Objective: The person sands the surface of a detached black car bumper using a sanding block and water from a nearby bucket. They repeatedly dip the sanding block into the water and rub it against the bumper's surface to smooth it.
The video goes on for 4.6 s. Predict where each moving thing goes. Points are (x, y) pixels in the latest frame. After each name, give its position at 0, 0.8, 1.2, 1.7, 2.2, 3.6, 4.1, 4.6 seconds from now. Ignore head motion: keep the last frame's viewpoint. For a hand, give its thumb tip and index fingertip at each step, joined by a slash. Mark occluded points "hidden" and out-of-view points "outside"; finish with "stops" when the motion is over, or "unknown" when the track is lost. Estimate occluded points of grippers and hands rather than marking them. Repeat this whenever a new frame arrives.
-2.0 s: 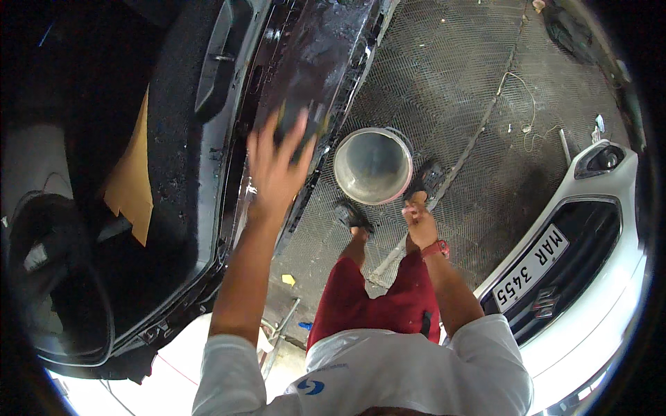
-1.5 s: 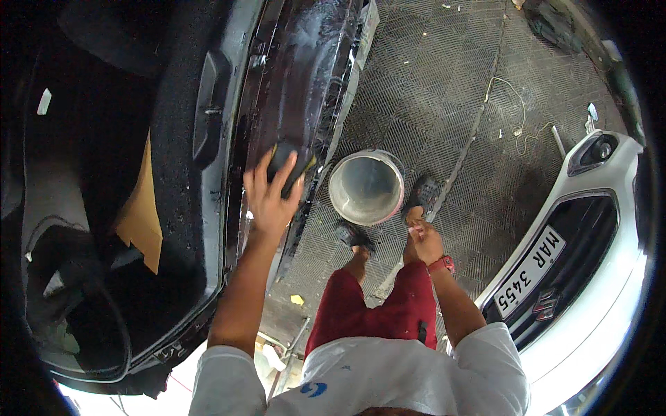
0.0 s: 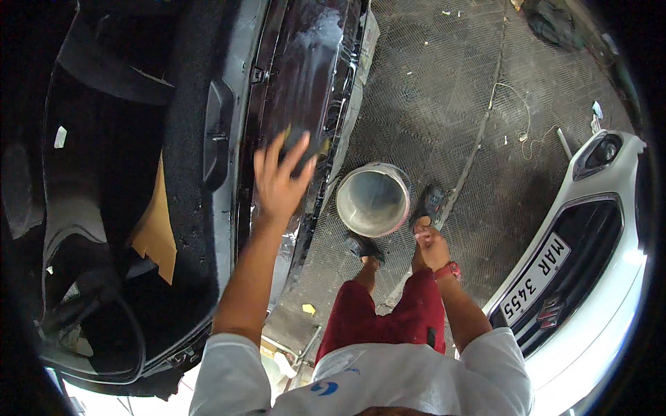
black sanding block with yellow-backed sandpaper: (303, 150) (312, 65) (322, 32) (337, 5) (327, 21) (337, 25) (311, 94) (318, 10)
white plastic water bucket: (374, 200) (374, 200) (374, 200) (371, 200) (386, 174) (417, 97) stops
left hand: (308, 156)/(304, 132) (325, 77)/(313, 53) (341, 49)/(337, 24) (341, 18)/outside (330, 35)/(327, 11) (343, 45)/(342, 15) (328, 101)/(315, 75) (334, 25)/(324, 1)
right hand: (417, 235)/(421, 229) (446, 229)/(448, 219) (439, 223)/(443, 213) (384, 191)/(389, 175) (390, 157)/(390, 146) (409, 1)/(410, 17) (351, 48)/(357, 40) (365, 51)/(355, 61)

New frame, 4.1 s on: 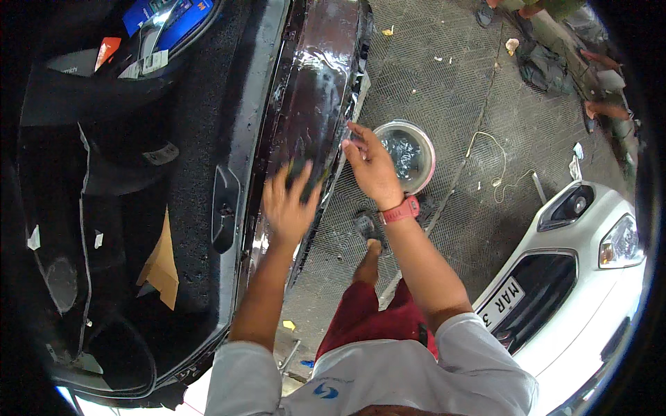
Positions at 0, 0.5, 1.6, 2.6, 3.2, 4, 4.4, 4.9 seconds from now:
black sanding block with yellow-backed sandpaper: (303, 177) (315, 93) (326, 88) (325, 112) (327, 121) (329, 120) (344, 22) (346, 43)
left hand: (317, 182)/(307, 161) (328, 110)/(320, 85) (339, 92)/(331, 67) (342, 114)/(329, 90) (311, 115)/(310, 112) (276, 112)/(284, 92) stops
right hand: (340, 143)/(347, 127) (352, 142)/(343, 137) (451, 310)/(453, 310) (441, 218)/(442, 212) (314, 140)/(324, 114) (317, 119)/(315, 98) (322, 31)/(329, 14) (331, 59)/(327, 44)

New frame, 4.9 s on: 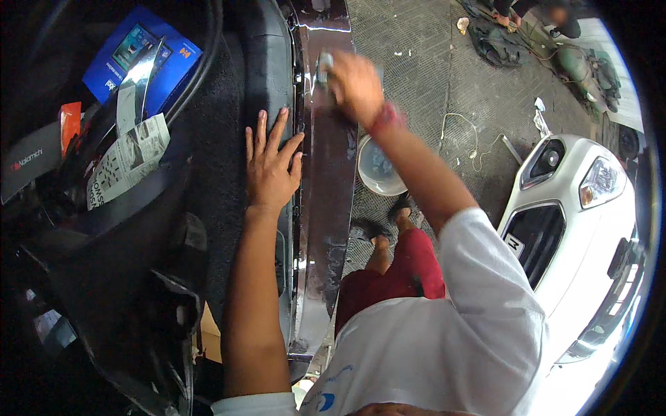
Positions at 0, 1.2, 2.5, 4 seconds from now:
black sanding block with yellow-backed sandpaper: (341, 73) (334, 96) (356, 118) (356, 67)
right hand: (329, 91)/(323, 77) (325, 104)/(316, 89) (343, 119)/(338, 102) (339, 82)/(340, 61)

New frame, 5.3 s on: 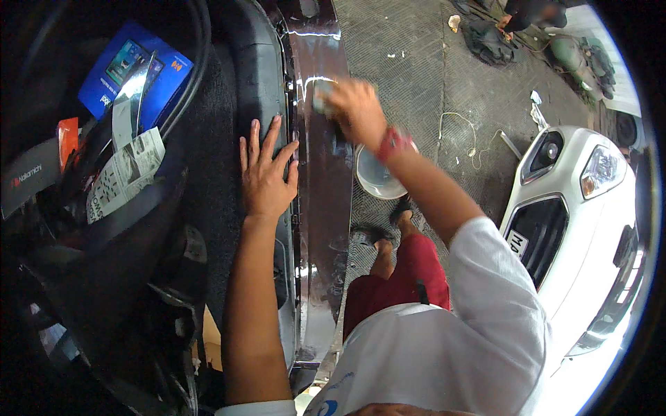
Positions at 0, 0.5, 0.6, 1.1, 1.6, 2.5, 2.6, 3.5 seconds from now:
black sanding block with yellow-backed sandpaper: (338, 100) (335, 61) (332, 43) (332, 58) (335, 92) (345, 95) (345, 186) (356, 82)
right hand: (331, 110)/(318, 91) (324, 82)/(311, 66) (318, 57)/(307, 39) (323, 68)/(308, 52) (331, 98)/(318, 79) (340, 113)/(330, 91) (343, 191)/(326, 174) (346, 99)/(342, 77)

